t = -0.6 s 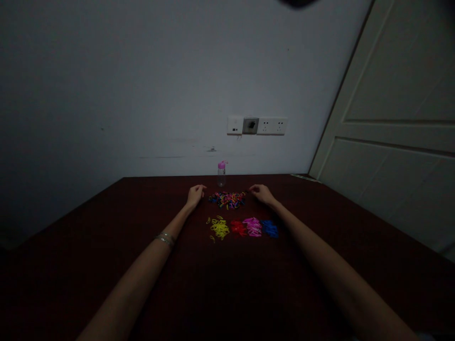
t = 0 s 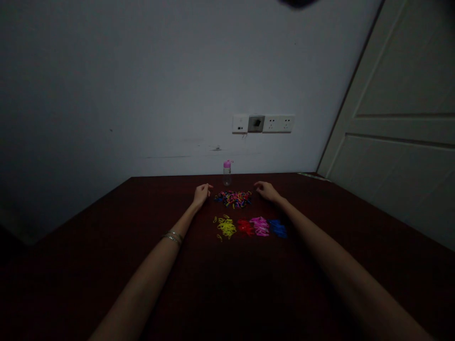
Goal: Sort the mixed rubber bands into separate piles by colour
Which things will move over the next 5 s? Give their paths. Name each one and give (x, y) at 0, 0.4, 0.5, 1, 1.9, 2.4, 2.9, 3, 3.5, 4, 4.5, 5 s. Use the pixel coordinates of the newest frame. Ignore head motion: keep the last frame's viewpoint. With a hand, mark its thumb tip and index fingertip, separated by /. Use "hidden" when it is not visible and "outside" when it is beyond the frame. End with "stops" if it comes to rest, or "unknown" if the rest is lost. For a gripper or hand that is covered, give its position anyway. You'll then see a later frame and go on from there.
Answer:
black rubber band: (254, 189) (275, 200) (281, 207) hidden hidden hidden hidden hidden hidden hidden hidden hidden
blue rubber band: hidden hidden hidden hidden hidden hidden hidden (226, 203) (244, 203) (277, 208) hidden hidden
left hand: (209, 184)/(212, 188) (210, 184)/(214, 189) (210, 185)/(214, 190) (212, 186)/(215, 191) (227, 209)/(224, 209) (223, 206)/(224, 208) (224, 205)/(226, 206) (224, 204)/(225, 205) (244, 202)/(243, 204) (277, 206)/(275, 207) (254, 188)/(251, 194) (207, 183)/(210, 188)
right hand: (258, 190)/(253, 187) (279, 202)/(273, 200) (287, 208)/(280, 206) (269, 200)/(266, 200) (266, 196)/(263, 197) (266, 197)/(263, 197) (266, 196)/(263, 197) (266, 196)/(263, 197) (266, 196)/(264, 196) (272, 191)/(270, 191) (271, 192)/(269, 192) (267, 200)/(264, 201)

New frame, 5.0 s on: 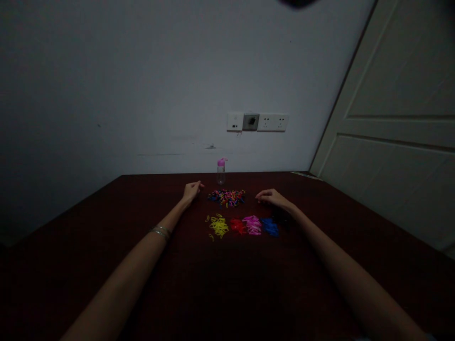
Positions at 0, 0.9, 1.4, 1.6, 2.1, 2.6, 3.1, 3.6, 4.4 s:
blue rubber band: hidden hidden hidden hidden (245, 198) (254, 196) (268, 216) hidden hidden
left hand: (200, 181)/(203, 187) (200, 182)/(204, 188) (200, 182)/(204, 188) (201, 182)/(204, 188) (201, 181)/(204, 188) (203, 183)/(205, 189) (210, 192)/(209, 195) (220, 208)/(219, 208) (231, 208)/(233, 209)
right hand: (259, 199)/(257, 200) (276, 216)/(271, 208) (265, 205)/(262, 201) (254, 203)/(253, 200) (246, 201)/(244, 202) (260, 199)/(259, 200) (272, 215)/(268, 215) (267, 201)/(266, 203) (267, 200)/(265, 201)

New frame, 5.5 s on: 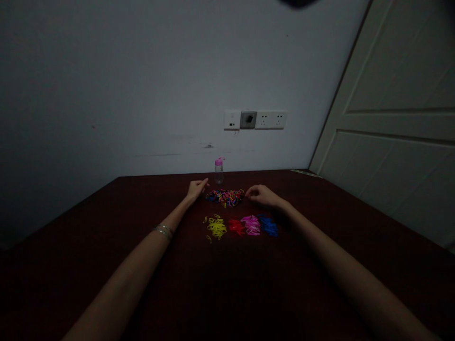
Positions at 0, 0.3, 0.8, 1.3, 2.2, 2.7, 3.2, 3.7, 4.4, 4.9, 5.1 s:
left hand: (208, 179)/(209, 187) (206, 180)/(207, 188) (205, 181)/(206, 189) (202, 176)/(202, 183) (238, 206)/(240, 207) (238, 206)/(239, 206) (236, 197)/(239, 198) (234, 195)/(237, 197) (261, 208)/(264, 209) (248, 195)/(249, 194) (220, 188)/(221, 189)
right hand: (250, 198)/(246, 198) (243, 203)/(240, 199) (246, 201)/(241, 199) (277, 202)/(271, 201) (263, 194)/(257, 195) (256, 202)/(249, 204) (250, 203)/(241, 202) (244, 205)/(238, 206) (270, 186)/(264, 185) (276, 187)/(269, 186) (280, 199)/(270, 199)

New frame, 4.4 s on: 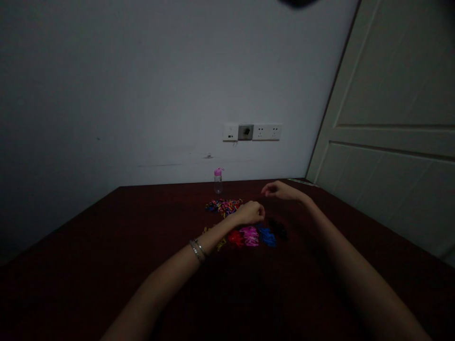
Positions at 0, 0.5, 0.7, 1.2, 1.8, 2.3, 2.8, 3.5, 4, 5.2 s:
black rubber band: hidden hidden hidden hidden hidden (241, 203) (277, 216) hidden hidden hidden
left hand: (260, 218)/(263, 219) (247, 205)/(248, 204) (220, 198)/(221, 199) (198, 198)/(199, 198) (197, 197)/(198, 198) (198, 199)/(200, 199) (216, 201)/(217, 200) (226, 213)/(228, 214) (225, 211)/(226, 212) (241, 231)/(241, 231)
right hand: (268, 196)/(262, 195) (274, 197)/(268, 196) (278, 209)/(269, 209) (257, 210)/(249, 211) (238, 211)/(236, 210) (243, 206)/(242, 207) (282, 215)/(279, 217) (257, 203)/(252, 205) (251, 205)/(247, 207) (256, 210)/(249, 212)

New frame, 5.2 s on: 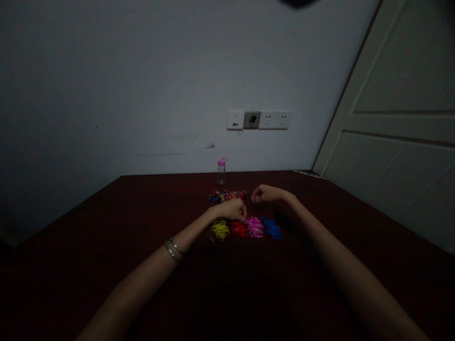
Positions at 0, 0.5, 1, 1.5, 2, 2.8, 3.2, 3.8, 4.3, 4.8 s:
left hand: (244, 222)/(245, 222) (247, 211)/(244, 212) (219, 187)/(218, 194) (221, 189)/(219, 195) (222, 190)/(219, 197) (239, 197)/(240, 196) (249, 198)/(247, 195) (247, 196)/(247, 194) (246, 193)/(247, 193) (237, 193)/(239, 195)
right hand: (260, 202)/(253, 204) (253, 200)/(249, 199) (248, 198)/(248, 198) (247, 198)/(247, 198) (260, 192)/(260, 193) (274, 196)/(278, 201) stops

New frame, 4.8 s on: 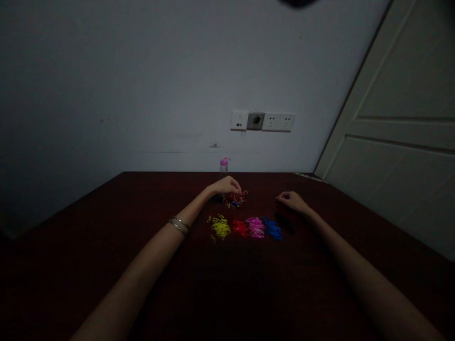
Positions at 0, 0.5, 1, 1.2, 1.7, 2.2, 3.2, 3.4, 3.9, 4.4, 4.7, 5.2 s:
red rubber band: (241, 196) (241, 219) hidden hidden hidden hidden hidden hidden hidden hidden hidden hidden
left hand: (239, 193)/(241, 194) (239, 217)/(241, 219) (234, 201)/(232, 205) (225, 187)/(224, 194) (219, 186)/(220, 193) (220, 187)/(220, 194) (219, 187)/(220, 194) (219, 188)/(219, 194) (239, 194)/(239, 191) (242, 195)/(242, 195) (240, 196)/(241, 196) (238, 200)/(240, 201)
right hand: (277, 198)/(279, 202) (277, 198)/(278, 202) (276, 198)/(278, 201) (269, 195)/(270, 198) (244, 204)/(239, 201) (242, 203)/(242, 204) (242, 205)/(240, 205) (243, 203)/(241, 205) (245, 194)/(243, 193) stops

